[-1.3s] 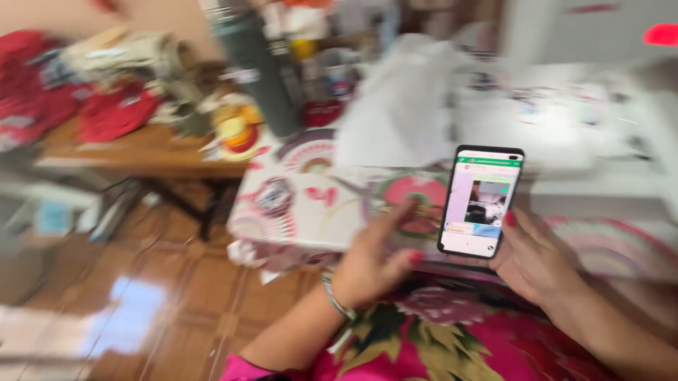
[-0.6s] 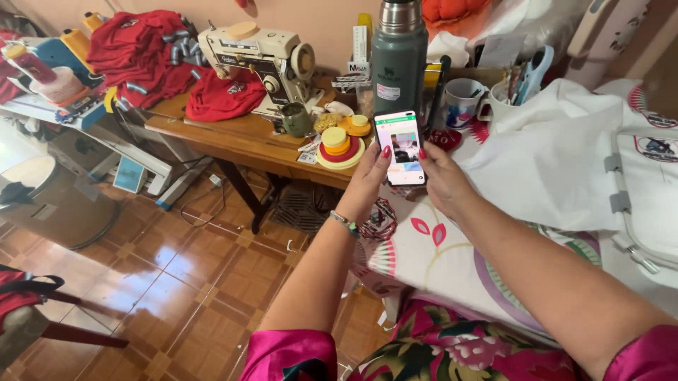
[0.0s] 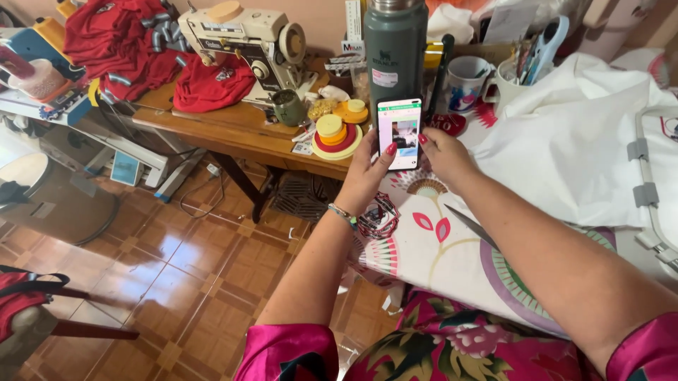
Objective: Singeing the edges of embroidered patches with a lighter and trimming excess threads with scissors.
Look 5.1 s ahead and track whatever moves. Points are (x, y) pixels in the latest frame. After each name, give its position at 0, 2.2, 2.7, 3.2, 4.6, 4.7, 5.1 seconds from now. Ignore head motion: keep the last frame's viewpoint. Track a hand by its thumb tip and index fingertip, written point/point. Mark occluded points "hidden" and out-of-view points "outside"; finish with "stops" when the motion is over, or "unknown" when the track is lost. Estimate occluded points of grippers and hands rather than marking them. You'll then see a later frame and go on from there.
smartphone: (399, 134) (419, 132) stops
red-edged embroidered patch: (378, 215) (378, 215) (393, 193) (383, 208) (447, 183) (444, 182) (455, 187)
left hand: (399, 141)/(379, 128) (395, 188)/(381, 174) (406, 205)/(384, 177) (390, 221)/(374, 198) (450, 188)/(452, 169) (443, 187)/(446, 171) (449, 186)/(457, 175)

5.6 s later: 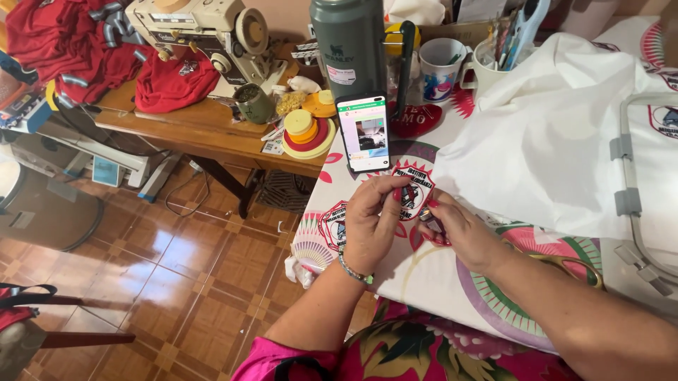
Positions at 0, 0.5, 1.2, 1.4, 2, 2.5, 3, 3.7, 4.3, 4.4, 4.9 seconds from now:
dark red lighter: (432, 224) (431, 225) (438, 218) (439, 217) (443, 214) (452, 195) (440, 220) stops
left hand: (395, 189)/(407, 178) (397, 192)/(407, 179) (399, 194)/(411, 183) (401, 195)/(412, 184) (402, 198)/(414, 188) (409, 203)/(422, 192) (405, 195)/(402, 193) stops
right hand: (429, 201)/(417, 214) (429, 201)/(417, 213) (436, 195)/(423, 204) (438, 194)/(422, 202) (443, 189)/(426, 199) (435, 194)/(433, 193) (440, 191)/(426, 216) (434, 200)/(421, 208) stops

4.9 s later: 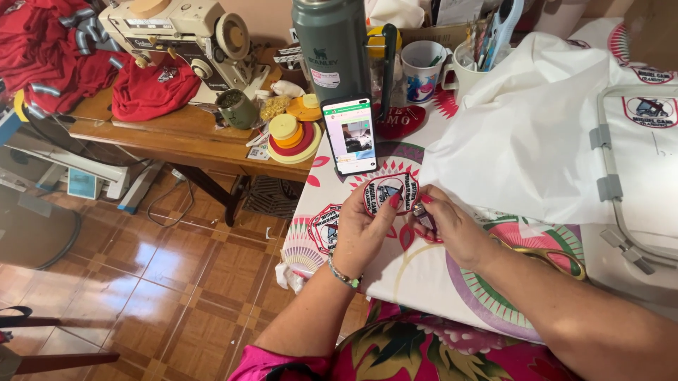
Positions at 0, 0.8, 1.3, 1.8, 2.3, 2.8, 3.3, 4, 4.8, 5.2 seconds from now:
dark red lighter: (424, 219) (446, 197) (424, 226) (416, 228) (420, 224) (426, 223) (428, 221) (421, 227) stops
left hand: (396, 197)/(393, 194) (402, 202)/(397, 205) (388, 193)/(392, 216) (384, 188)/(388, 217) (384, 189)/(387, 218) (384, 189)/(384, 219) (383, 192)/(386, 218) (384, 190)/(381, 209) stops
right hand: (423, 196)/(409, 204) (418, 199)/(423, 200) (418, 200)/(410, 209) (415, 202)/(406, 212) (418, 201)/(409, 211) (423, 203)/(412, 209) (425, 195)/(413, 204) (420, 204)/(413, 214) stops

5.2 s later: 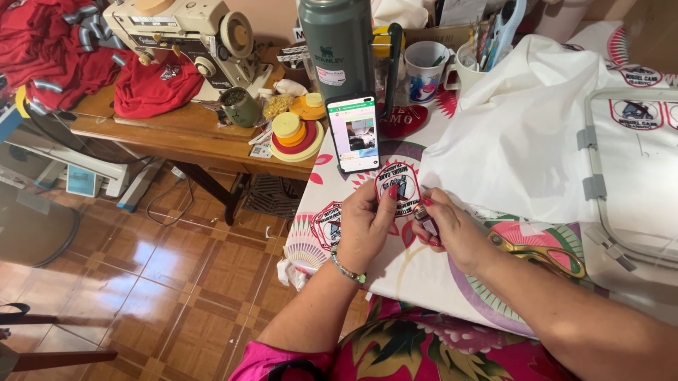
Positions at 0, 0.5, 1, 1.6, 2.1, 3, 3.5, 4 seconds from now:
red-edged embroidered patch: (397, 187) (397, 190) (408, 225) (377, 209) (373, 207) (378, 210) stops
dark red lighter: (426, 222) (433, 213) (443, 214) (420, 237) (399, 235) (401, 236) (409, 232) (413, 228)
left hand: (390, 188)/(388, 207) (391, 189)/(390, 206) (407, 237)/(396, 241) (366, 213)/(368, 206) (364, 213)/(365, 207) (369, 213)/(370, 209) (370, 216)/(371, 211) (375, 217)/(377, 214)
right hand: (428, 202)/(417, 207) (436, 188)/(425, 196) (419, 228)/(424, 226) (412, 215)/(407, 233) (395, 215)/(387, 228) (395, 221)/(397, 237) (405, 212)/(400, 226) (408, 208)/(400, 220)

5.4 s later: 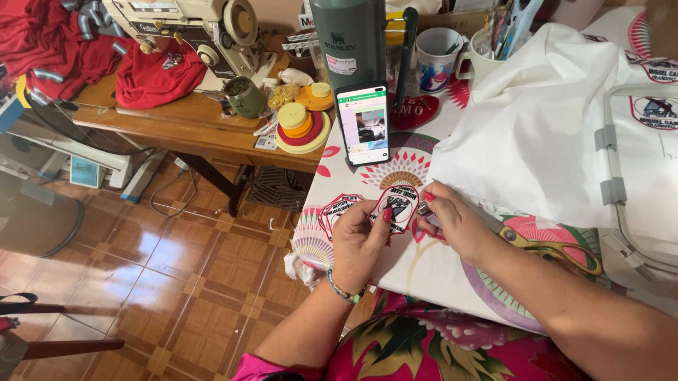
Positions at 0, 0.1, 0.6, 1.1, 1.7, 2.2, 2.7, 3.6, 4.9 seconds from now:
red-edged embroidered patch: (395, 208) (394, 207) (397, 209) (388, 203) (372, 197) (372, 197) stops
dark red lighter: (429, 215) (427, 217) (433, 205) (435, 202) (406, 231) (396, 233) (401, 231) (415, 226) (410, 227)
left hand: (390, 211)/(390, 208) (389, 210)/(389, 209) (388, 211)/(389, 210) (386, 205)/(393, 168) (362, 195)/(375, 158) (362, 200)/(369, 160) (362, 199)/(368, 160) (367, 199)/(380, 167) (370, 196)/(390, 173)
right hand: (427, 195)/(418, 208) (423, 199)/(414, 209) (435, 181)/(424, 189) (406, 205)/(408, 204) (402, 212)/(399, 219) (391, 213)/(389, 217) (400, 211)/(397, 214) (414, 204)/(410, 208) (411, 211)/(409, 211)

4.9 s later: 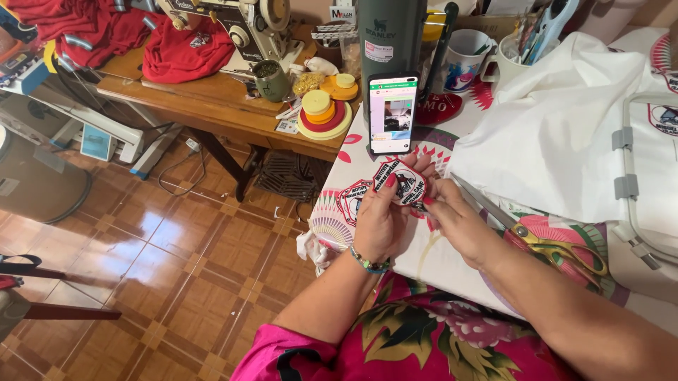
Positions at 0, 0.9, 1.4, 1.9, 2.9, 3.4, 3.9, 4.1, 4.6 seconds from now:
red-edged embroidered patch: (399, 182) (400, 185) (404, 188) (403, 184) (403, 190) (410, 191) (423, 198) (429, 223) (453, 278)
dark red lighter: (426, 214) (432, 200) (436, 190) (439, 204) (434, 186) (449, 192) (458, 200) (461, 219) (489, 286)
left hand: (395, 177)/(416, 156) (397, 179)/(416, 159) (404, 180)/(423, 163) (399, 177)/(412, 180) (401, 180)/(418, 180) (408, 177)/(425, 179) (420, 186)/(424, 181) (417, 207)/(425, 206) (455, 271)/(457, 267)
right hand: (428, 198)/(426, 199) (440, 192)/(436, 191) (447, 184)/(440, 185) (438, 178)/(428, 201) (438, 190)/(429, 197) (434, 197)/(433, 186) (431, 201)/(435, 209) (440, 225)/(443, 228) (464, 288)/(464, 283)

